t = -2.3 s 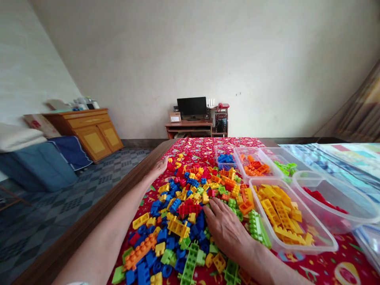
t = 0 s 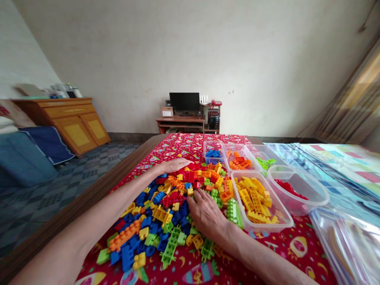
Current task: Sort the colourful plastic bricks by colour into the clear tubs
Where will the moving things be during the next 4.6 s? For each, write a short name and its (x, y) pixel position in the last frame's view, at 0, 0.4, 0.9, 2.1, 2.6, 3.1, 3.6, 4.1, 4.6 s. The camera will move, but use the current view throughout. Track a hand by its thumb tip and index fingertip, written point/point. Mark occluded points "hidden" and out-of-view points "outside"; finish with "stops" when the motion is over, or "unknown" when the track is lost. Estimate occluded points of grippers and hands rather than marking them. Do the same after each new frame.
pile of mixed colourful bricks: (175, 209) (178, 216) (180, 222) stops
handful of red bricks: (195, 169) (195, 169) (195, 176) (196, 184) (212, 176) (200, 179) (235, 156) hidden hidden
handful of red bricks: hidden hidden hidden hidden hidden hidden (175, 180) (175, 180) (183, 176)
left hand: (191, 161)/(193, 164) (195, 169)/(202, 167) (187, 183)/(192, 178) (196, 184)/(197, 181) (200, 194)/(200, 185) (200, 184)/(196, 176) (204, 202)/(206, 191) (201, 201)/(204, 197) (182, 179)/(186, 177)
right hand: (194, 207)/(190, 204) (207, 193)/(203, 195) (203, 180)/(197, 174) (202, 185)/(192, 180) (210, 177)/(210, 177) (205, 184)/(197, 172) (232, 159)/(229, 154) (282, 157)/(280, 160) (207, 190)/(199, 187)

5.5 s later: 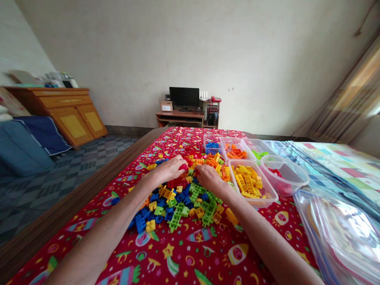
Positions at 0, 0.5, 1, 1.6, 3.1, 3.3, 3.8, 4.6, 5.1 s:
handful of red bricks: (184, 166) (186, 164) (195, 167) (198, 172) hidden hidden hidden hidden hidden
handful of red bricks: hidden hidden hidden hidden (178, 184) (178, 184) (187, 179) (192, 174) (211, 158)
left hand: (185, 169)/(185, 170) (181, 165)/(187, 167) (194, 165)/(199, 155) (202, 160)/(200, 145) (197, 170)/(199, 154) (196, 170)/(200, 157) (184, 188)/(185, 183) (200, 166)/(192, 167) (190, 154)/(187, 158)
right hand: (202, 175)/(196, 173) (200, 173)/(199, 170) (197, 162)/(196, 160) (193, 163)/(192, 164) (207, 160)/(203, 161) (195, 168)/(191, 167) (201, 176)/(195, 170) (193, 171)/(192, 170) (207, 164)/(208, 160)

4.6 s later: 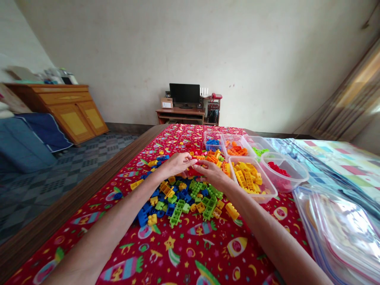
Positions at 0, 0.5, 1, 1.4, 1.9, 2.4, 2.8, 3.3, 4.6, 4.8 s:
handful of red bricks: (192, 170) (211, 155) (279, 146) (276, 166) hidden hidden hidden hidden hidden hidden
orange brick: hidden hidden hidden hidden (187, 164) (196, 171) (219, 154) (221, 152) (242, 148) hidden
left hand: (200, 162)/(193, 163) (190, 151)/(188, 154) (175, 158)/(176, 156) (176, 174)/(178, 168) (187, 168)/(187, 167) (189, 170)/(194, 167) (194, 179)/(197, 173) (192, 171)/(194, 168) stops
right hand: (193, 167)/(192, 166) (208, 161)/(208, 157) (276, 152)/(277, 146) (270, 143)/(270, 139) (203, 169)/(199, 170) (202, 168)/(199, 164) (216, 153)/(216, 160) (221, 143)/(224, 149) (242, 151)/(242, 144) (241, 147)/(240, 139)

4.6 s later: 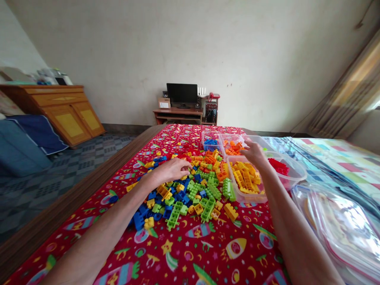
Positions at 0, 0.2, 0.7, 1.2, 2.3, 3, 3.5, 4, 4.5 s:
small orange bricks: hidden hidden hidden hidden (179, 164) (199, 162) (228, 142) hidden hidden
left hand: (188, 172)/(192, 171) (188, 171)/(191, 169) (186, 172)/(191, 170) (183, 160)/(187, 153) (179, 166)/(184, 159) (199, 161)/(195, 146) (193, 161)/(195, 158) (197, 167)/(200, 168) (201, 188)/(205, 182)
right hand: (240, 151)/(240, 143) (239, 146)/(238, 139) (222, 174)/(216, 175) (214, 173)/(207, 173) (209, 164)/(206, 165) (200, 170)/(196, 165) (227, 144)/(227, 146) (214, 161)/(212, 165) (209, 161)/(206, 158)

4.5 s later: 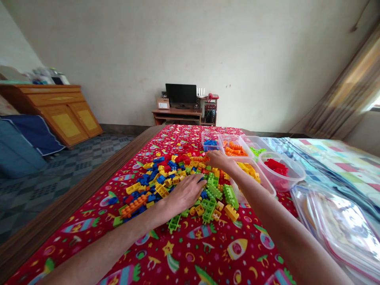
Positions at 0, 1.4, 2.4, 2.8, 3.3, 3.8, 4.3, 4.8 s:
orange brick: (206, 159) (226, 147) hidden hidden hidden hidden hidden hidden
left hand: (202, 189)/(206, 183) (199, 190)/(206, 184) (198, 192)/(206, 185) (200, 187)/(205, 184) (188, 180)/(196, 171) (184, 171)/(185, 171) (183, 171)/(184, 164) (182, 172)/(188, 170)
right hand: (209, 161)/(207, 159) (226, 152)/(221, 149) (215, 165)/(213, 169) (208, 172)/(207, 170) (209, 172)/(206, 172) (201, 173)/(200, 177) (184, 191)/(186, 180) (193, 190)/(192, 186)

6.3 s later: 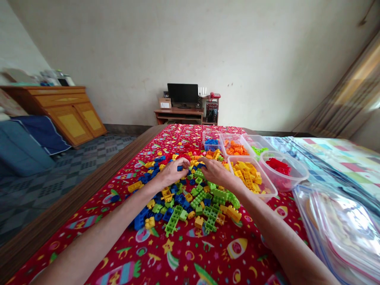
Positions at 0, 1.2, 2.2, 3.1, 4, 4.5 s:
handful of blue bricks: (180, 168) (193, 167) hidden (211, 141) stops
small yellow brick: hidden hidden hidden (182, 173) (180, 179) (184, 183)
left hand: (188, 171)/(189, 168) (194, 173)/(193, 147) (183, 168)/(189, 169) (185, 176)/(187, 173) (182, 184)/(187, 178) (184, 185)/(185, 184)
right hand: (204, 170)/(198, 163) (188, 163)/(191, 166) unknown

